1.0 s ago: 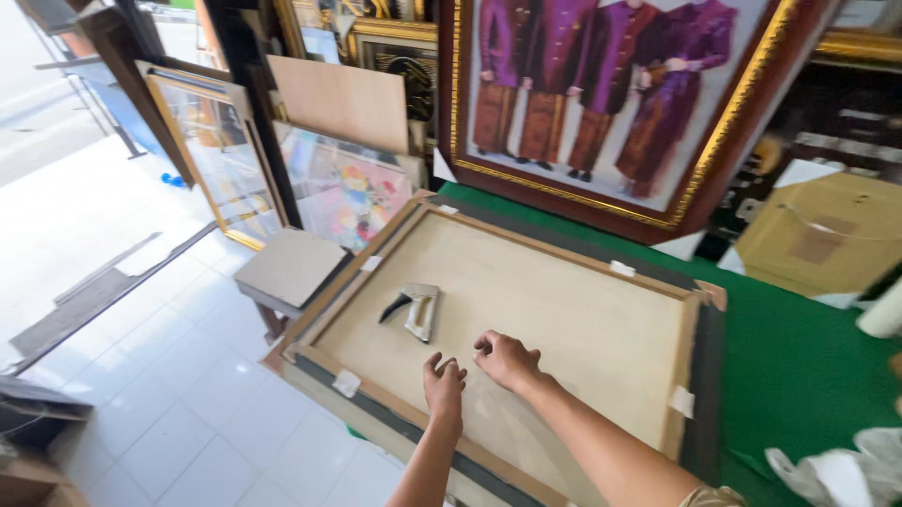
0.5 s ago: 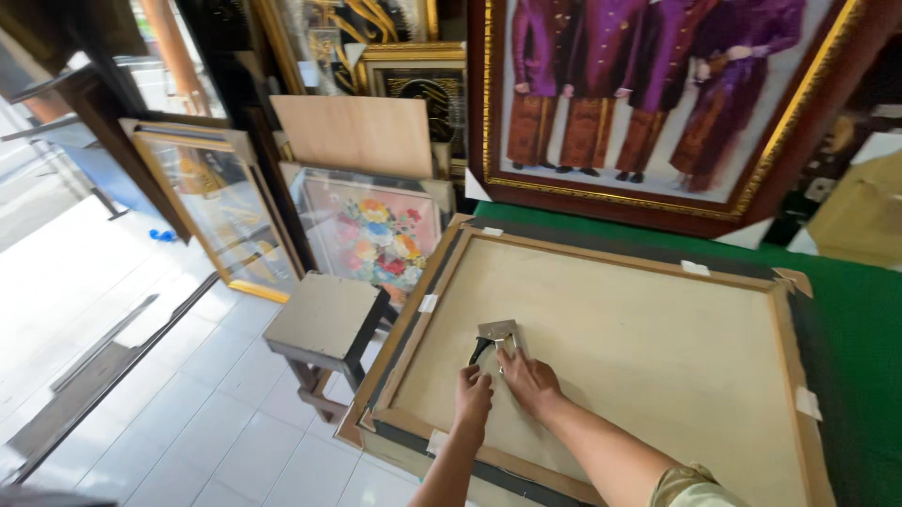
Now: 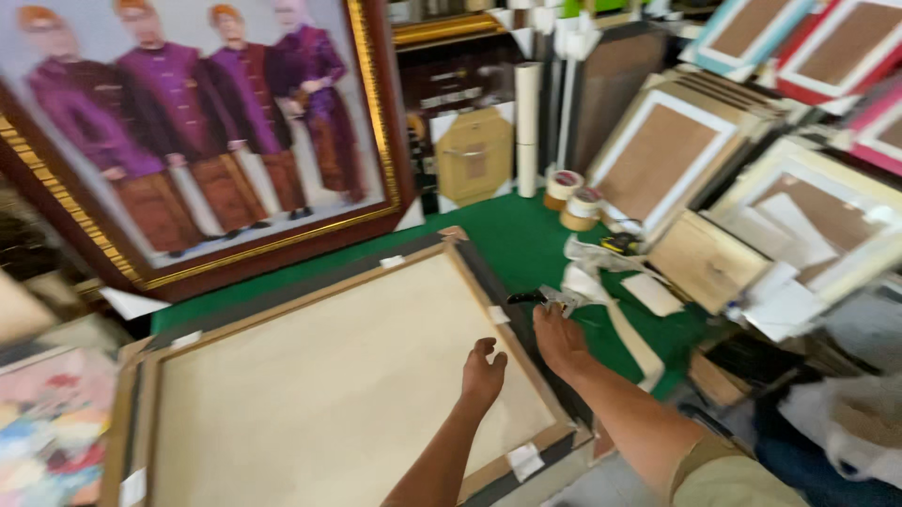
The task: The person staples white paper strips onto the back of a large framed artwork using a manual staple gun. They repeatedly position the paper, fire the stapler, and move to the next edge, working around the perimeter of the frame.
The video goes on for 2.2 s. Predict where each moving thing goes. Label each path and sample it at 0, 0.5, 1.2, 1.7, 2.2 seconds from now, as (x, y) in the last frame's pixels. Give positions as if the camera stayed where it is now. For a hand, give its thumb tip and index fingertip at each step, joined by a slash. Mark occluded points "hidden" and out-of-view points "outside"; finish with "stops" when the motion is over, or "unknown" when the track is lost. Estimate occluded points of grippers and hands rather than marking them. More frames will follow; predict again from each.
metal staple gun: (550, 299) (599, 349) (599, 349) hidden hidden
large black-framed landscape painting: (331, 401) (331, 401) (325, 454) (250, 244) (225, 187)
left hand: (502, 355)/(493, 341) (484, 393)/(465, 368) outside (171, 207)/(187, 192) (117, 113)/(99, 73)
right hand: (535, 326)/(540, 325) (517, 383)/(515, 378) outside (265, 200)/(245, 168) (184, 94)/(179, 60)

